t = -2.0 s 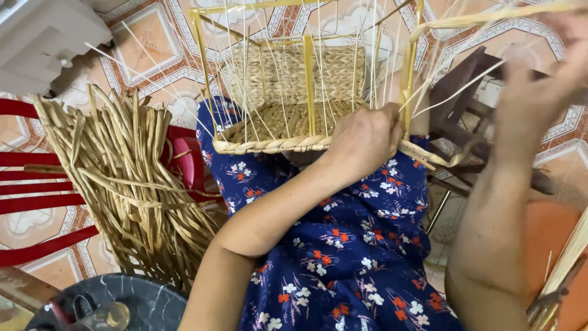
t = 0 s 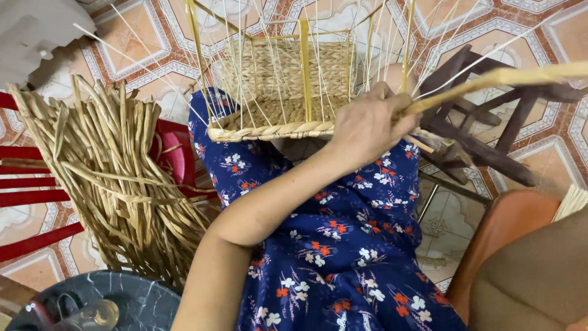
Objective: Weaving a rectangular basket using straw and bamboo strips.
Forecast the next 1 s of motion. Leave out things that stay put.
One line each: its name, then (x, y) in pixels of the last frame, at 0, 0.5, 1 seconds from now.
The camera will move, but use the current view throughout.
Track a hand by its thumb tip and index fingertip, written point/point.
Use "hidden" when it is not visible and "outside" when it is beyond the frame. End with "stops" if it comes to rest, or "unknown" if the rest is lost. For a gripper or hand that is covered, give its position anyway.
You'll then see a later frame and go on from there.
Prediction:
long flat straw strand: (505, 77) (481, 114) (475, 133)
left hand: (416, 120)/(407, 109) (405, 109)/(404, 105) (404, 124)/(402, 108)
right hand: (552, 88)/(545, 86) (418, 132)/(418, 128) (420, 127)/(428, 115)

